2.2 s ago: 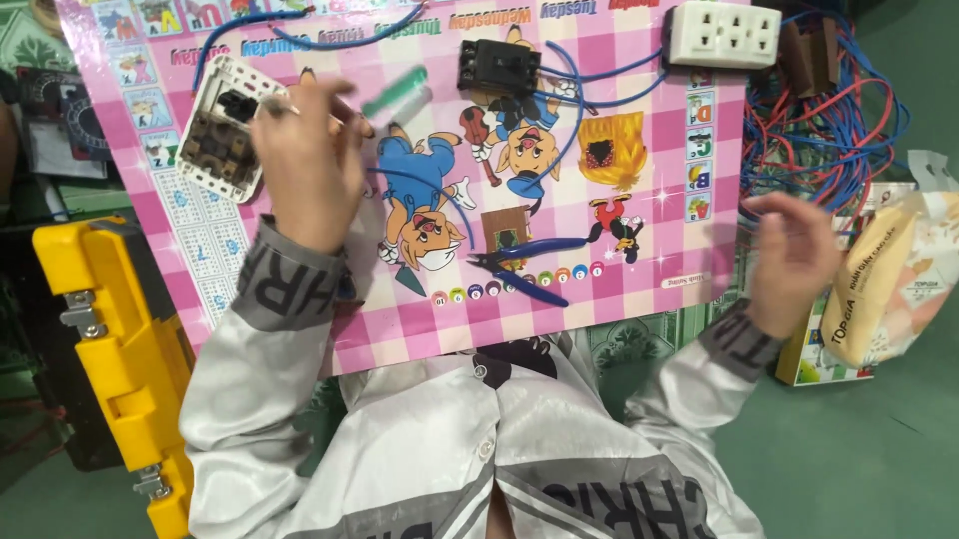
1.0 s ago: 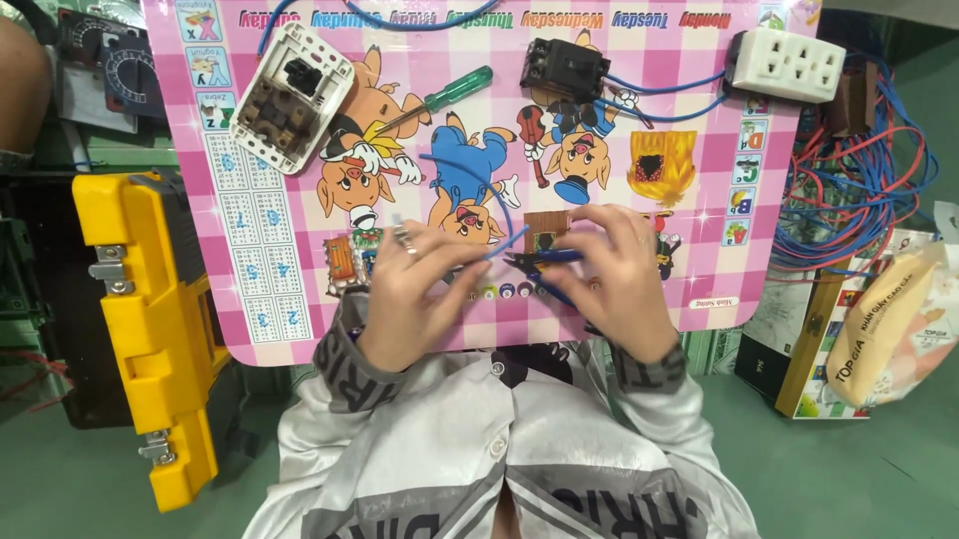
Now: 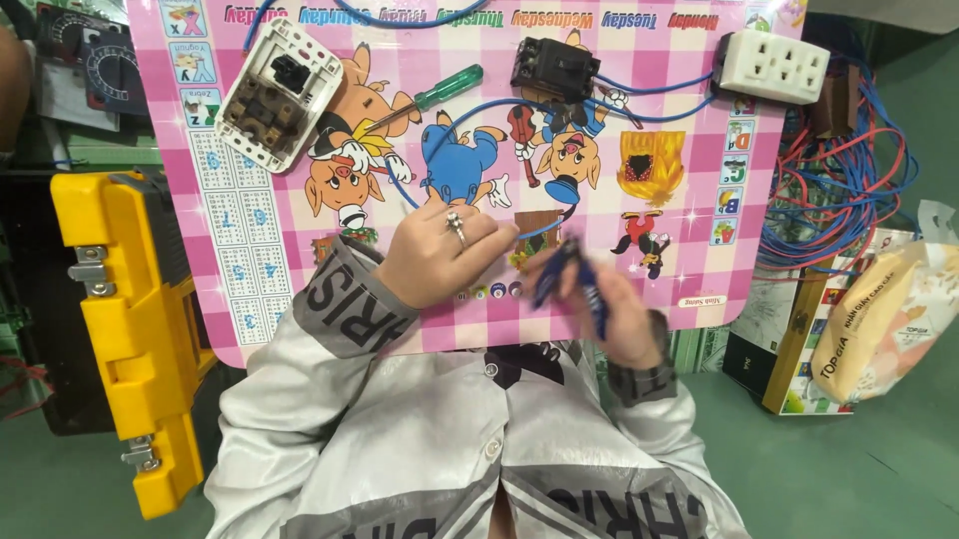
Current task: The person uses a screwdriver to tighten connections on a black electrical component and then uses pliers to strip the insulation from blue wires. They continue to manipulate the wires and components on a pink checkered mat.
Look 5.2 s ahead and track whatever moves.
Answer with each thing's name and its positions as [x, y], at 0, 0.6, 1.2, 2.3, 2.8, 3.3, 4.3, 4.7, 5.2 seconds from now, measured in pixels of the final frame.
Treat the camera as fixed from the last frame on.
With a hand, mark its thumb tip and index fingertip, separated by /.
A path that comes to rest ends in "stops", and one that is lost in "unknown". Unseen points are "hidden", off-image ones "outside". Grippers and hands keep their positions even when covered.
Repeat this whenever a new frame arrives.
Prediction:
blue-handled cutting pliers: [569, 275] [554, 277] [556, 276] [559, 270] [561, 267] [559, 270] [562, 283] [549, 231] [551, 242]
short blue wire: [468, 237] [471, 238] [474, 241] [478, 246] [483, 249] [486, 253] [487, 286] [484, 233] [480, 251]
left hand: [510, 237]/[513, 231] [520, 246]/[522, 238] [524, 248]/[526, 243] [525, 256]/[525, 248] [524, 249]/[529, 246] [522, 249]/[526, 253] [517, 281]/[516, 308] [500, 224]/[515, 232] [508, 232]/[516, 252]
right hand: [608, 273]/[562, 297] [550, 300]/[542, 264] [552, 290]/[531, 260] [559, 276]/[538, 270] [559, 275]/[542, 261] [554, 277]/[548, 258] [547, 307]/[550, 250] [547, 232]/[534, 230] [543, 246]/[534, 227]

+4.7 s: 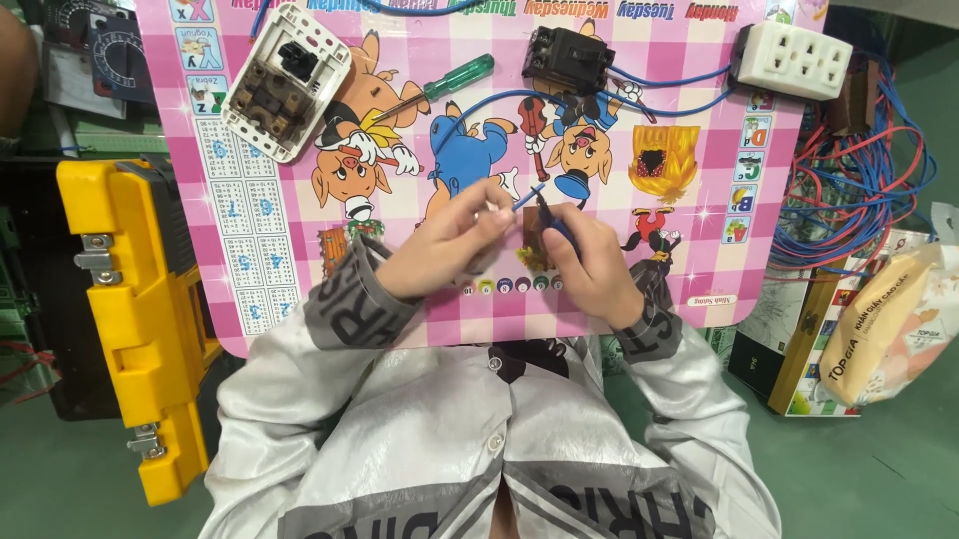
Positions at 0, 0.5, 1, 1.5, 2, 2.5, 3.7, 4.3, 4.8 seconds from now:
blue-handled cutting pliers: [553, 228] [554, 238] [565, 248] [564, 249] [565, 252] [556, 245] [550, 230] [549, 229] [548, 247]
short blue wire: [487, 229] [482, 247] [478, 272] [476, 272] [479, 277] [486, 246] [484, 231] stops
left hand: [503, 220]/[518, 228] [511, 228]/[518, 249] [519, 259]/[510, 283] [519, 260]/[509, 286] [519, 264]/[510, 289] [512, 237]/[515, 235] [508, 223]/[504, 218] [510, 223]/[510, 211] [503, 222]/[506, 213]
right hand: [551, 229]/[538, 226] [546, 242]/[538, 223] [552, 271]/[549, 215] [555, 271]/[551, 217] [553, 276]/[551, 223] [557, 252]/[542, 247] [556, 232]/[547, 260] [549, 233]/[539, 261] [559, 250]/[518, 243]

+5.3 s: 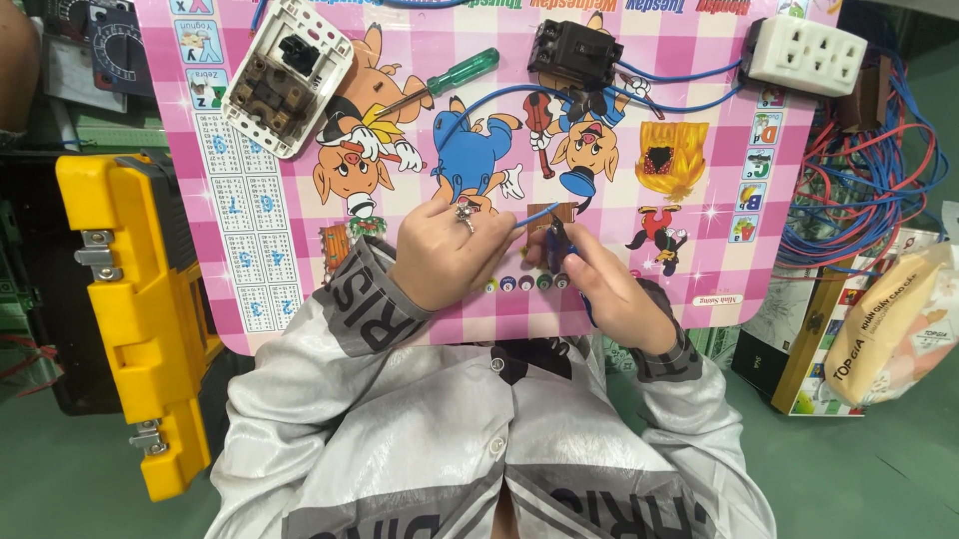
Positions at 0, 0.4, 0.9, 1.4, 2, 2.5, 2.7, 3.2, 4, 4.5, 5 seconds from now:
blue-handled cutting pliers: [557, 244] [556, 243] [557, 235] [555, 235] [556, 230] [551, 224] [552, 233] [562, 244] [559, 205] stops
short blue wire: [489, 235] [488, 238] [487, 236] [489, 236] [489, 234] [486, 226] [486, 226] [480, 225] [498, 252] [470, 235] [484, 256]
left hand: [509, 229]/[514, 224] [515, 229]/[522, 225] [512, 224]/[513, 224] [510, 224]/[512, 224] [508, 223]/[513, 219] [506, 216]/[517, 211] [506, 215]/[514, 212] [507, 218]/[507, 216] [518, 253]/[530, 243] [499, 258]/[492, 234] [511, 266]/[510, 255]
right hand: [570, 255]/[532, 235] [566, 254]/[529, 238] [567, 246]/[543, 251] [566, 240]/[542, 253] [567, 233]/[548, 257] [563, 229]/[542, 242] [564, 234]/[528, 235] [558, 255]/[554, 224] [564, 252]/[562, 243] [756, 203]/[729, 212] [645, 222]/[639, 217]

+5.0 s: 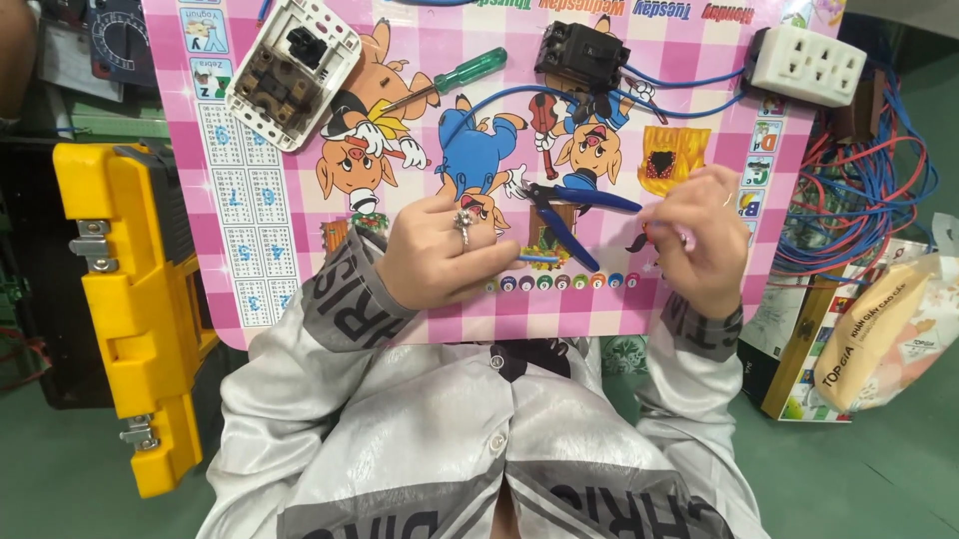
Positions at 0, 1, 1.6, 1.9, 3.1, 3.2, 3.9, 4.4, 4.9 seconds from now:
short blue wire: [491, 253] [494, 280] [505, 277] [507, 279] [515, 302] [514, 302] [503, 278] [503, 277] [500, 267]
left hand: [519, 263]/[517, 253] [525, 287]/[520, 280] [531, 285]/[526, 270] [527, 281]/[531, 274] [533, 317]/[531, 310] [534, 314]/[531, 308] [525, 283]/[517, 280] [525, 280]/[525, 275] [531, 272]/[523, 259]
right hand: [650, 224]/[644, 219] [667, 171]/[670, 184] [565, 297]/[575, 280] [576, 284]/[581, 280] [533, 337]/[532, 342] [536, 336]/[533, 342] [558, 275]/[571, 253] [563, 276]/[565, 269] [597, 229]/[589, 226]

